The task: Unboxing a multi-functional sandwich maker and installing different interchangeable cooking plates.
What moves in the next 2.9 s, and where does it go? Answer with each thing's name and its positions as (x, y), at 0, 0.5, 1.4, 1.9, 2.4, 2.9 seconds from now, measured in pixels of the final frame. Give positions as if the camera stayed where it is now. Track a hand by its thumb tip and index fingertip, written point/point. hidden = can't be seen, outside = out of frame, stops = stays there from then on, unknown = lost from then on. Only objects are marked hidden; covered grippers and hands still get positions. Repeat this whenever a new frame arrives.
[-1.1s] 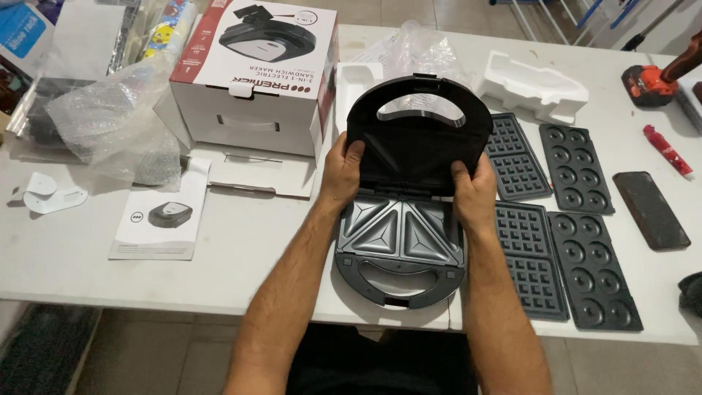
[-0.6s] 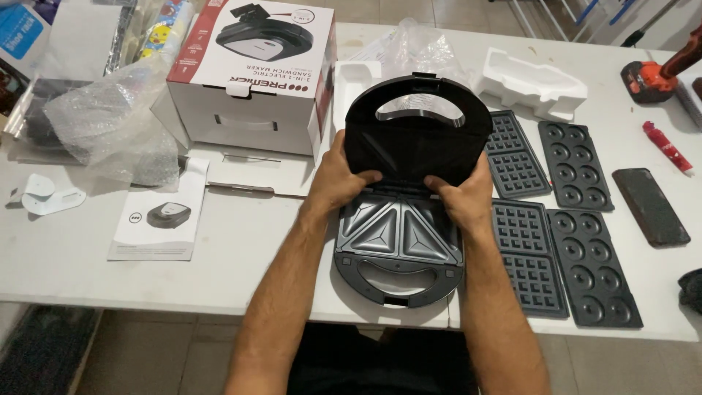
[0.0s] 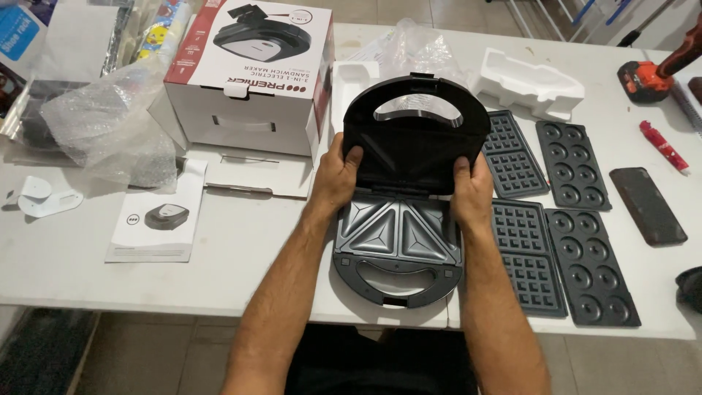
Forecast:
left hand: (360, 143)/(359, 145) (365, 148)/(358, 142) (332, 144)/(358, 125) (334, 143)/(364, 133) (336, 140)/(355, 126) (343, 142)/(358, 138)
right hand: (465, 155)/(459, 146) (458, 155)/(458, 148) (501, 165)/(465, 152) (505, 164)/(469, 158) (450, 157)/(461, 149) (509, 204)/(509, 187)

